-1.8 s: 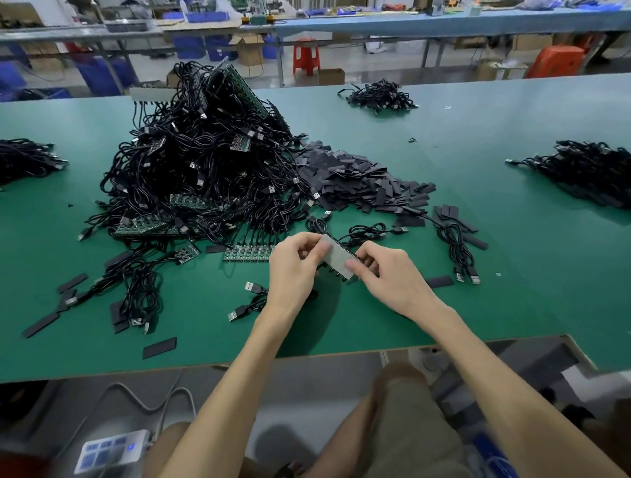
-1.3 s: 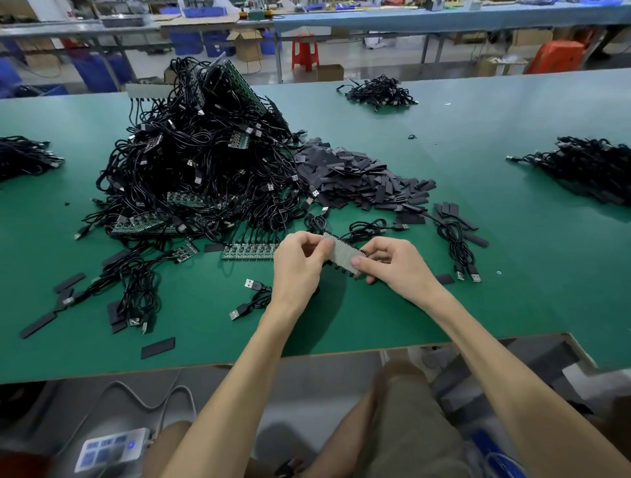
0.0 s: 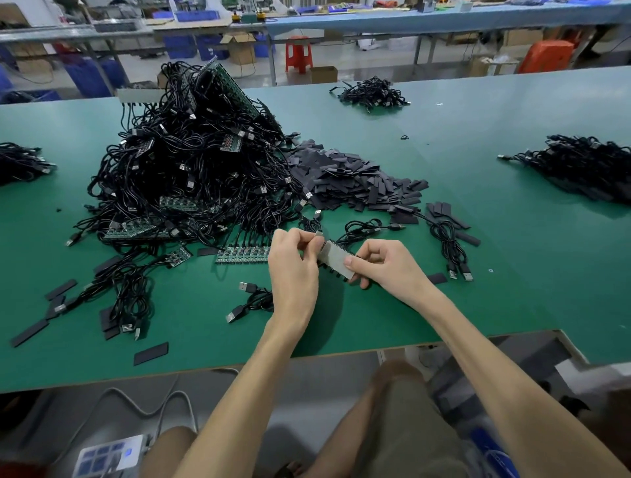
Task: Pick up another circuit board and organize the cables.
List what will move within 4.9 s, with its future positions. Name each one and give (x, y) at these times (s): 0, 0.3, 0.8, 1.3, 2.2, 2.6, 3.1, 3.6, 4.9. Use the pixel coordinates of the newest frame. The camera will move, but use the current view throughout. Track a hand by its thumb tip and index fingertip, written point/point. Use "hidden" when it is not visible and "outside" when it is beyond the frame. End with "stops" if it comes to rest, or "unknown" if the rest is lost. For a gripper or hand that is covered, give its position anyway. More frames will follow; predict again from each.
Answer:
circuit board panel with attached cables: (335, 258) (338, 265) (344, 276) (343, 275) (259, 259) stops
black USB cable with small circuit board: hidden hidden (370, 274) (384, 296) (389, 285) (390, 283) (391, 284) (389, 286) (388, 301)
flat black tape sleeve: hidden hidden hidden hidden hidden hidden hidden (364, 226) (348, 249)
left hand: (318, 237)/(321, 242) (364, 239)/(366, 237) (374, 206)/(373, 212) (345, 234)/(345, 234) (324, 248)/(327, 244) (376, 221)/(363, 204) (362, 236)/(353, 230) (359, 222)/(358, 221) (350, 248)/(357, 241)
right hand: (344, 261)/(356, 270) (340, 266)/(354, 274) (349, 261)/(350, 252) (358, 241)/(354, 240) (375, 235)/(372, 232) (385, 229)/(384, 229) (381, 229)/(382, 229) (378, 233)/(377, 233) (355, 257)/(364, 252)

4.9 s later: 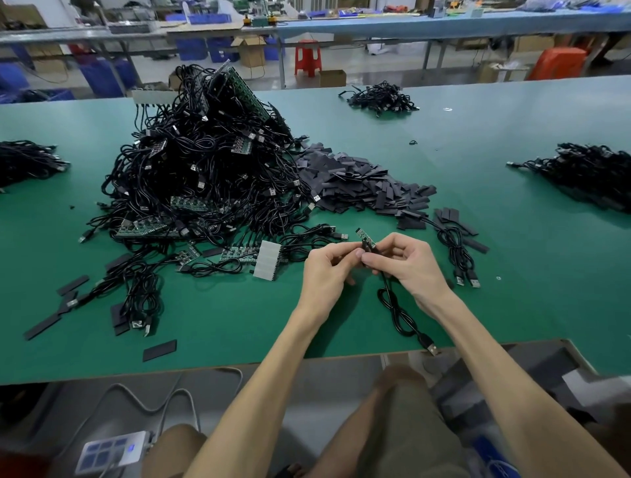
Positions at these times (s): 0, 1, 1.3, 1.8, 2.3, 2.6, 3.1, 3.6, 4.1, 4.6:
black USB cable with small circuit board: (394, 306) (405, 306) stops
flat black tape sleeve: (355, 252) (340, 239) (342, 240) (341, 238) (340, 238) (340, 239) (342, 239) (352, 246) stops
left hand: (358, 252)/(365, 244) (331, 233)/(338, 235) (334, 233)/(341, 237) (340, 238)/(343, 237) (342, 243)/(341, 234) (339, 241)/(339, 236) (340, 243)/(341, 235) (349, 244)/(348, 241) (352, 246)/(352, 249) (355, 249)/(353, 248)
right hand: (363, 260)/(372, 256) (368, 247)/(368, 258) (366, 249)/(366, 260) (364, 252)/(371, 263) (365, 254)/(370, 261) (364, 255)/(368, 261) (365, 255)/(370, 261) (365, 250)/(365, 257) (370, 252)/(369, 255) (366, 255)/(369, 257)

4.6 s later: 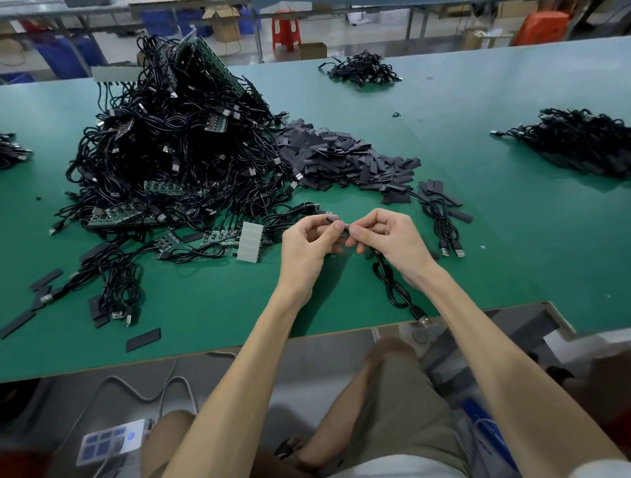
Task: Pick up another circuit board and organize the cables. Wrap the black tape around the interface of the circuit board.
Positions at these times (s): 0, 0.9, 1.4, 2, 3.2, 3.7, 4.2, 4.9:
circuit board panel with attached cables: (250, 242) (250, 242) (250, 242) (250, 242) (250, 242) (256, 233) (306, 240) (325, 251)
black USB cable with small circuit board: (391, 282) (390, 281) (385, 282) (367, 245) (434, 215) stops
flat black tape sleeve: (336, 224) (341, 225) (337, 227) (373, 202) hidden hidden hidden hidden
left hand: (340, 226)/(338, 225) (345, 229)/(346, 224) (323, 216)/(337, 218) (359, 239)/(358, 231) (388, 197)/(397, 190) (266, 227)/(256, 210) (316, 250)/(303, 217) (332, 248)/(324, 239)
right hand: (351, 231)/(354, 233) (350, 233)/(360, 232) (342, 241)/(352, 233) (369, 212)/(364, 221) (356, 234)/(345, 230) (345, 226)/(341, 240) (344, 228)/(343, 235) (338, 252)/(340, 246)

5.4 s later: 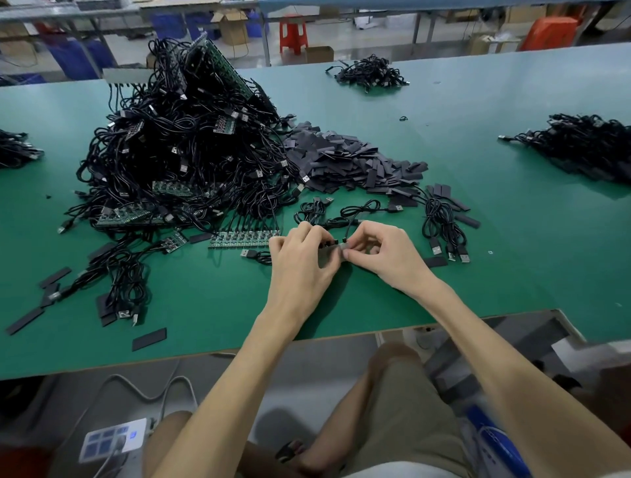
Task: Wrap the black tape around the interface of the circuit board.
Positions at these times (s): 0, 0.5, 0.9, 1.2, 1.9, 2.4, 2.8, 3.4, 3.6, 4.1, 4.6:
circuit board panel with attached cables: (327, 253) (323, 253) (307, 241) (256, 241) stops
black USB cable with small circuit board: (360, 210) (360, 211) (364, 202) (363, 202) (360, 243) (379, 267) (376, 270) (366, 270) (362, 271) (366, 274) (366, 275)
flat black tape sleeve: hidden hidden hidden hidden hidden hidden (374, 220) (356, 228) (348, 218) (350, 221) (359, 226)
left hand: (337, 247)/(330, 245) (331, 242)/(321, 247) (298, 245)/(293, 227) (341, 260)/(346, 248) (323, 235)/(331, 218) (376, 216)/(390, 198) (369, 220)/(368, 215) (350, 222)/(348, 224) (341, 209)/(347, 217) (349, 228)/(347, 217) (351, 222)/(353, 217)
right hand: (345, 255)/(350, 252) (343, 256)/(351, 254) (370, 221)/(376, 219) (379, 214)/(382, 212) (386, 209)/(377, 213) (399, 213)/(387, 221) (396, 213)/(383, 222) (386, 209)/(374, 218) (376, 211)/(373, 216) (371, 216)/(369, 220) (372, 219)/(359, 220)

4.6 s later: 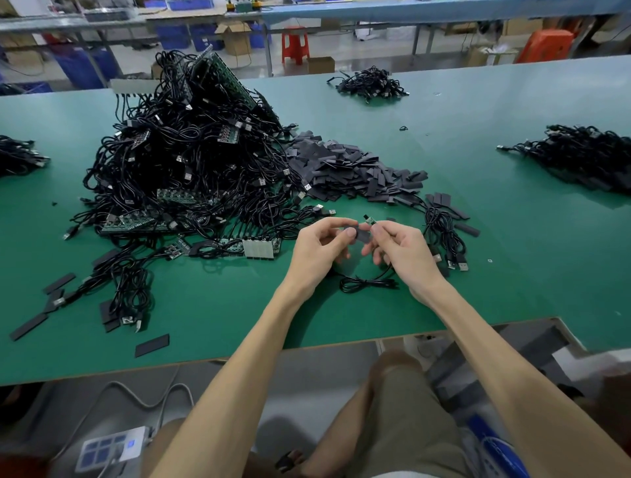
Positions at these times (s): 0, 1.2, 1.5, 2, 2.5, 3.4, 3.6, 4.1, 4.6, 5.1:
black USB cable with small circuit board: (367, 283) (367, 288) (367, 288) (368, 290) (369, 292) (371, 294) stops
flat black tape sleeve: (360, 235) (352, 232) (351, 227) (345, 226) (346, 231) (345, 228) (344, 228) (342, 230) (345, 233) (339, 228)
left hand: (352, 230)/(354, 225) (346, 229)/(347, 227) (342, 226)/(345, 223) (337, 228)/(341, 221) (352, 237)/(351, 229) (340, 231)/(339, 226) (341, 232)/(339, 226) (342, 236)/(342, 227) (345, 242)/(346, 231) (339, 235)/(339, 225)
right hand: (373, 227)/(361, 229) (402, 206)/(385, 226) (379, 229)/(379, 221) (370, 236)/(365, 231) (369, 237)/(363, 234) (371, 236)/(365, 232) (370, 236)/(364, 234) (368, 239)/(362, 236) (366, 240)/(363, 239) (362, 235)/(361, 240)

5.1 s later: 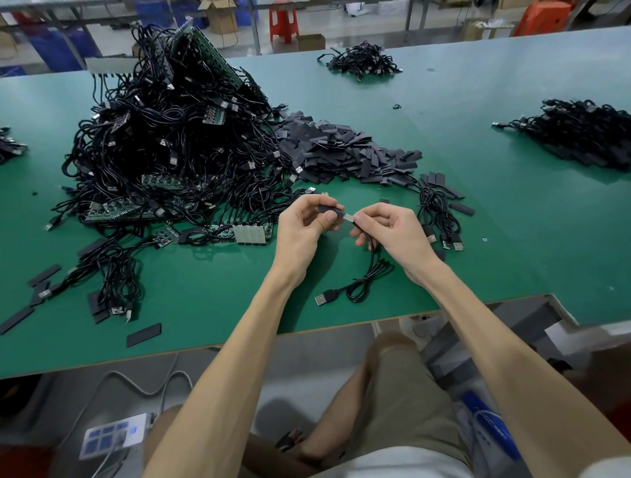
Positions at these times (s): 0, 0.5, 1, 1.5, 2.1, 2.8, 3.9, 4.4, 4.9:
black USB cable with small circuit board: (369, 279) (371, 282) (371, 281) (373, 279) (381, 276) stops
left hand: (332, 218)/(332, 208) (334, 211)/(333, 204) (344, 217)/(338, 212) (335, 211)/(338, 218) (340, 212)/(342, 211) (346, 220)/(347, 214) (348, 226)/(349, 222) (350, 226)/(350, 223) (339, 212)/(351, 223)

